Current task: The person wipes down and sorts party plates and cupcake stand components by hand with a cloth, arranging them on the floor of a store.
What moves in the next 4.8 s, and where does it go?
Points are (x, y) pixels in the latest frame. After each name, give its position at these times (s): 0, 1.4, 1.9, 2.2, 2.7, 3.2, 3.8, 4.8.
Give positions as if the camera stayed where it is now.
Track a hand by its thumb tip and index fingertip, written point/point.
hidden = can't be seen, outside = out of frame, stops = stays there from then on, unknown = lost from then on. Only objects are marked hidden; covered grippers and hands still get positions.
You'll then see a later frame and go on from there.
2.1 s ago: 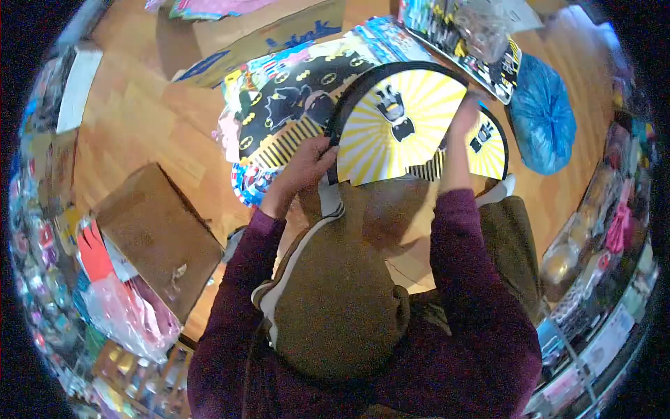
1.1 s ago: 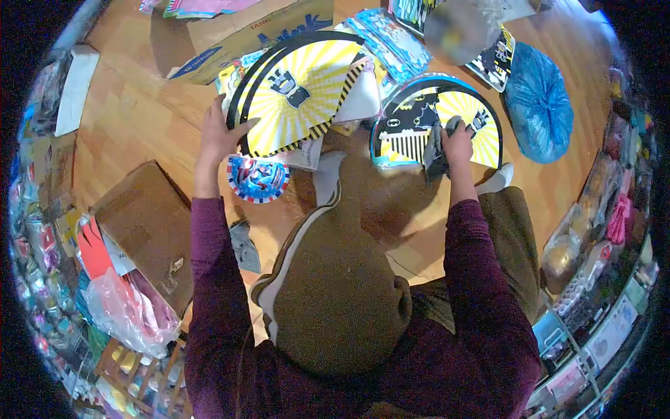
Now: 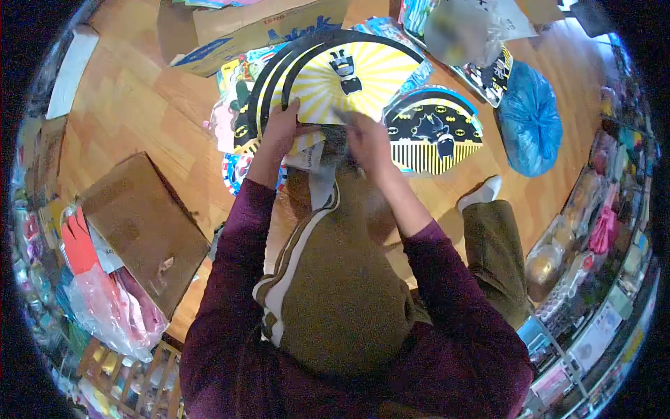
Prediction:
grey cleaning cloth: (337, 136) (460, 151) (473, 132) (476, 161) (475, 167) (469, 194) (472, 211) (468, 212)
yellow sunburst Batman card: (348, 76) (430, 137) (433, 144) (396, 87) (314, 92) stops
left hand: (297, 98)/(300, 104) (394, 158)/(408, 153) (402, 158)/(422, 153) (295, 107)/(299, 101) (244, 137)/(228, 127) unknown
right hand: (353, 126)/(348, 114) (436, 160)/(444, 142) (463, 133)/(463, 129) (499, 165)/(495, 158) (499, 170)/(494, 164) (495, 198)/(494, 190) (499, 216)/(497, 206) (495, 216)/(494, 207)

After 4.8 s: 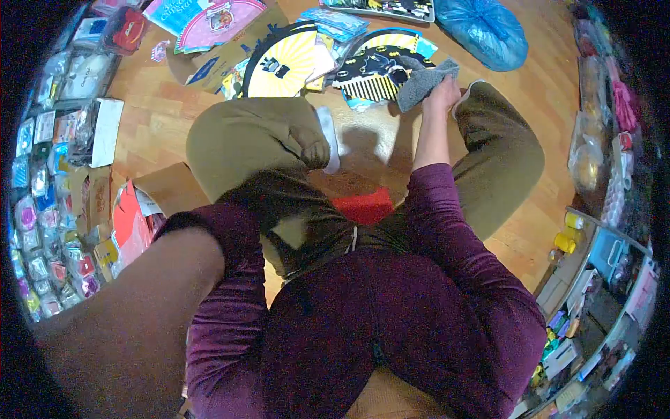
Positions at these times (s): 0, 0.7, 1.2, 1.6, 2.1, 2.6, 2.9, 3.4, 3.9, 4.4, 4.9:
grey cleaning cloth: (424, 84) (442, 81) (426, 94) (415, 58) (386, 64) (427, 48) (410, 32) (419, 39) (505, 68) (370, 67) (452, 56)
black Batman card with yellow stripes: (377, 74) (377, 74) (377, 74) (375, 69) (399, 75) (384, 78) (381, 71) (383, 68) (413, 28) (398, 62) (385, 54)
right hand: (449, 74)/(444, 68) (469, 72)/(465, 69) (452, 82)/(444, 80) (428, 55)/(426, 52) (357, 80)/(359, 68) (411, 55)/(411, 44) (407, 44)/(412, 36) (409, 47)/(407, 37) (524, 66)/(524, 60) (366, 80)/(357, 67) (458, 48)/(459, 45)

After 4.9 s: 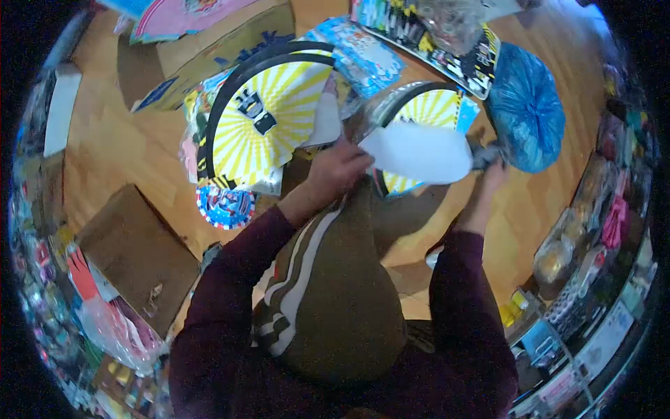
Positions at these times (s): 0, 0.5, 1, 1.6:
grey cleaning cloth: (485, 157) (462, 179) (440, 170) (437, 174)
black Batman card with yellow stripes: (417, 152) (283, 119) stops
left hand: (358, 166)/(365, 160) (223, 164)/(223, 167) (262, 149)/(257, 130) (415, 140)/(389, 110)
right hand: (497, 153)/(499, 147) (478, 175)/(480, 170) (452, 170)/(457, 168) (451, 168)/(449, 169)

